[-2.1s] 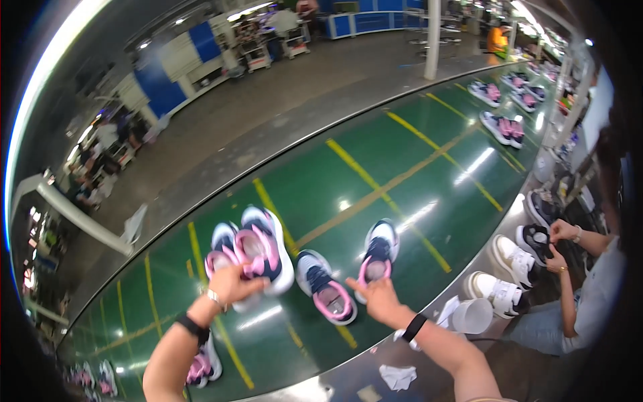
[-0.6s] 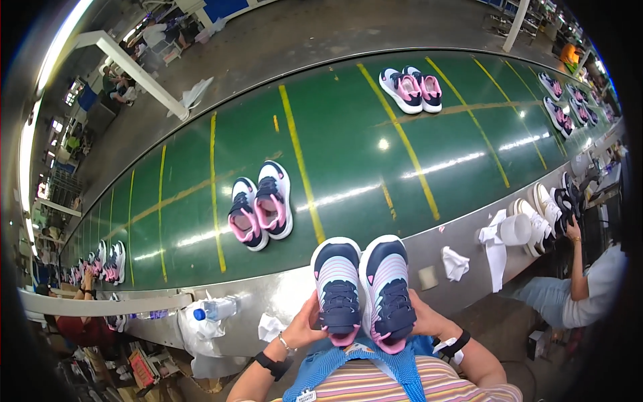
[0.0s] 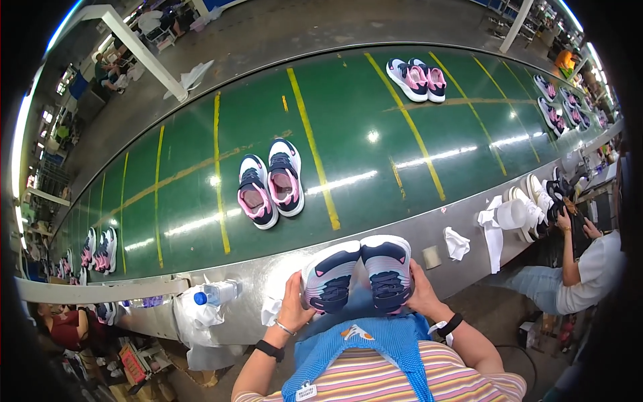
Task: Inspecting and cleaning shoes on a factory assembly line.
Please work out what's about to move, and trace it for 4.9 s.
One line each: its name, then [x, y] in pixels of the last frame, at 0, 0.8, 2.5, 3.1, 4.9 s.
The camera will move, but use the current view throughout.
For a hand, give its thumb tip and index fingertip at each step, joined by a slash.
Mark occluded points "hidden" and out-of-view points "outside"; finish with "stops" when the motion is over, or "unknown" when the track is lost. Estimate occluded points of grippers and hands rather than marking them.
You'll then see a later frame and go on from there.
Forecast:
navy, white and pink sneaker (left foot): [330, 278] [329, 278] [309, 271] [306, 278] [272, 277]
navy, white and pink sneaker (right foot): [387, 273] [385, 270] [365, 267] [352, 278] [337, 265]
left hand: [319, 307]/[300, 272] [320, 316]/[310, 276] [299, 293]/[303, 276] [298, 292]/[286, 270] [251, 264]/[272, 258]
right hand: [392, 296]/[405, 259] [394, 299]/[405, 258] [381, 294]/[372, 274] [366, 292]/[376, 266] [364, 247]/[345, 244]

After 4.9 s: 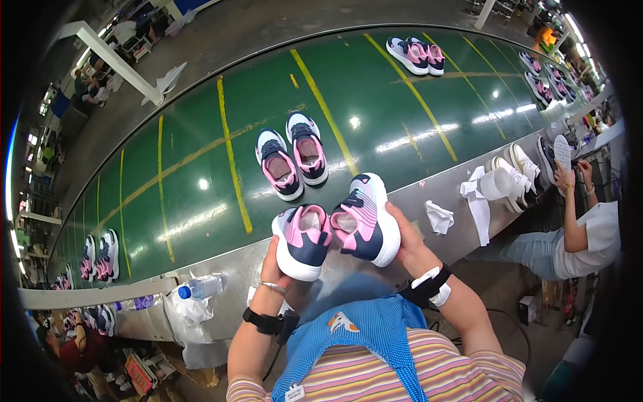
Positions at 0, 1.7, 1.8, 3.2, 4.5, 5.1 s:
navy, white and pink sneaker (left foot): [301, 241] [320, 245] [320, 242] [391, 105] stops
navy, white and pink sneaker (right foot): [366, 220] [354, 226] [355, 223] [418, 101] stops
navy, white and pink sneaker (left foot): [278, 165] [278, 165] [278, 165] [292, 260] [276, 274] [269, 265]
navy, white and pink sneaker (right foot): [306, 148] [306, 148] [306, 148] [329, 250] [324, 264] [310, 251]
left hand: [275, 234]/[294, 227] [317, 271]/[305, 252] [318, 271]/[305, 252] [303, 293]/[294, 273] [280, 316]/[272, 275] [270, 283]/[282, 274]
right hand: [388, 202]/[368, 204] [349, 287]/[336, 270] [349, 284]/[338, 270] [347, 281]/[357, 247] [358, 306]/[349, 258] [341, 269]/[330, 261]

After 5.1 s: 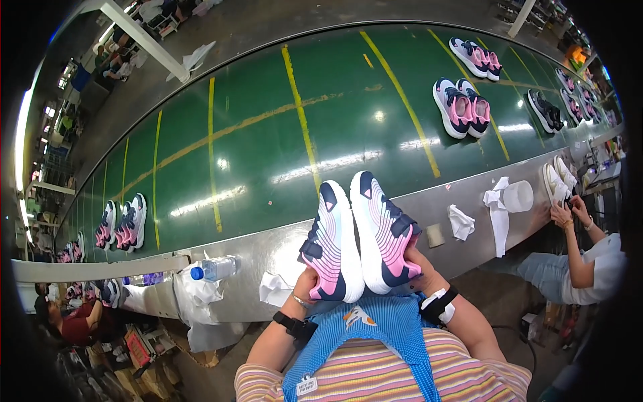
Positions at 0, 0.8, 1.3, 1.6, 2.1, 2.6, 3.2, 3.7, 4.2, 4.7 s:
navy, white and pink sneaker (left foot): [334, 244] [330, 242] [312, 250] [315, 247] [317, 255] [300, 249] [290, 242] [285, 257] stops
navy, white and pink sneaker (right foot): [383, 233] [379, 235] [380, 241] [373, 238] [370, 242] [363, 235] [357, 225] [354, 231] [340, 243] [324, 247]
small crumpled white cloth: [461, 222] [461, 222] [461, 222] [461, 222] [461, 222] [461, 222] [461, 222] [461, 222] [412, 228] [486, 219]
left hand: [322, 262]/[332, 254] [316, 254]/[330, 250] [298, 276]/[288, 246] [308, 282]/[293, 248] [306, 256]/[305, 241] [281, 241]/[292, 239] [265, 230]/[284, 230] [266, 257]/[266, 248] [347, 283]/[332, 282] [340, 290]/[323, 288]
right hand: [395, 252]/[384, 245] [389, 252]/[379, 243] [395, 269]/[403, 233] [381, 273]/[397, 236] [379, 249]/[381, 228] [371, 229]/[370, 220] [372, 213]/[361, 212] [372, 229]/[357, 225] [422, 232]/[427, 224] [505, 213]/[504, 211]

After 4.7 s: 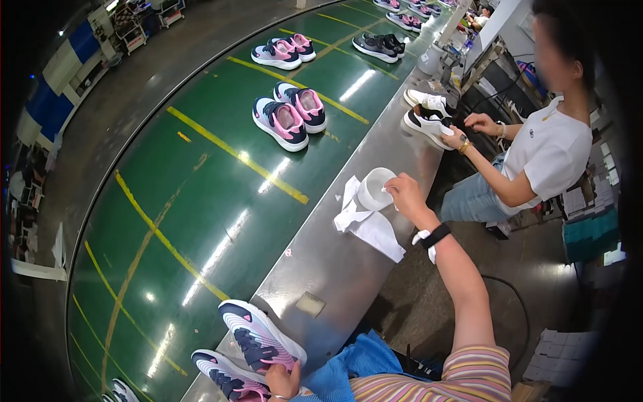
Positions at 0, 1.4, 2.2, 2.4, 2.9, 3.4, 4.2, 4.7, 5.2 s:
navy, white and pink sneaker (right foot): [260, 338] [256, 333] [253, 333] [254, 338] [253, 343] [254, 340] [252, 339] [252, 339] [262, 354]
small crumpled white cloth: [385, 188] [298, 332] [296, 327] [287, 318] [295, 346] [292, 349] [291, 348] [299, 349] [326, 368]
left hand: [299, 364]/[286, 371] [297, 347]/[298, 357] [295, 343]/[298, 354] [292, 348]/[298, 357] [291, 356]/[298, 363] [294, 354]/[299, 361] [293, 353]/[299, 359] [290, 351]/[295, 359] [281, 374]/[289, 378]
right hand: [390, 190]/[388, 189] [304, 333]/[301, 331] [299, 332]/[297, 329] [291, 323]/[288, 321] [303, 346]/[300, 343] [299, 345]/[297, 345] [299, 346]/[297, 344] [305, 347]/[303, 345] [325, 356]/[322, 352]

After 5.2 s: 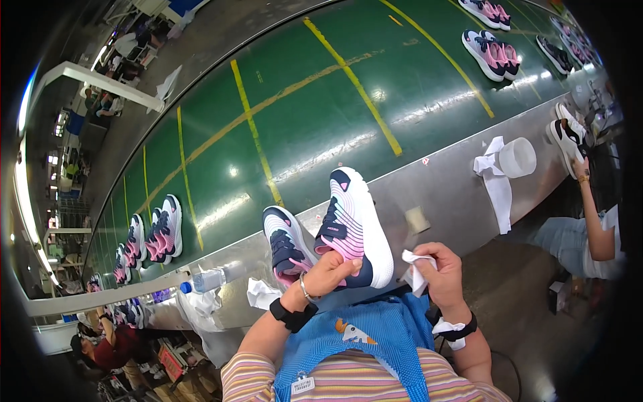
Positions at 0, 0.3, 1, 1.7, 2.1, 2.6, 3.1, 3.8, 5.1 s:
navy, white and pink sneaker (left foot): [287, 246] [287, 246] [287, 246] [287, 246] [287, 246] [299, 246] [297, 244] [286, 234] [272, 242]
navy, white and pink sneaker (right foot): [353, 229] [347, 235] [329, 216] [343, 221] [360, 223] [350, 229] [347, 228] [335, 214] [323, 217]
small crumpled white cloth: [416, 269] [377, 254] [411, 276] [468, 171] stops
left hand: [357, 260]/[357, 272] [357, 278]/[352, 289] [346, 264]/[340, 272] [363, 261]/[355, 268] [301, 281]/[281, 269] [300, 275]/[304, 257] [298, 272]/[304, 255] [307, 266]/[272, 247] [251, 238]/[270, 230]
right hand: [417, 261]/[417, 255] [377, 255]/[373, 250] [417, 251]/[414, 250] [425, 223]/[425, 203] [368, 255]/[380, 223] [373, 244]/[365, 231] [368, 241]/[362, 229] [350, 250]/[363, 209] [345, 192]/[332, 193]

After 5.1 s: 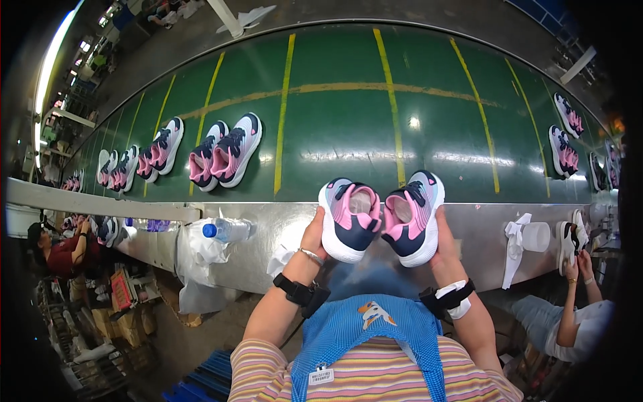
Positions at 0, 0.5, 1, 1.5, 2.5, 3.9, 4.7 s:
navy, white and pink sneaker (left foot): [349, 219] [347, 212] [361, 219] [397, 174] [437, 61] stops
navy, white and pink sneaker (right foot): [413, 217] [399, 211] [402, 219] [429, 181] [461, 69] stops
navy, white and pink sneaker (left foot): [207, 157] [207, 157] [207, 157] [207, 157] [206, 146] [331, 246] [319, 253]
navy, white and pink sneaker (right foot): [236, 150] [236, 150] [236, 150] [236, 150] [240, 135] [375, 249] [378, 263]
left hand: [321, 205]/[339, 206] [324, 206]/[345, 202] [327, 217]/[347, 216] [386, 205]/[384, 186] [254, 190]/[243, 167] [326, 263]/[320, 234] [314, 268]/[303, 224]
right hand: [440, 205]/[421, 200] [426, 200]/[406, 193] [418, 220]/[402, 212] [430, 204]/[440, 193] [437, 159]/[435, 153] [374, 291]/[393, 243] [375, 285]/[404, 244]

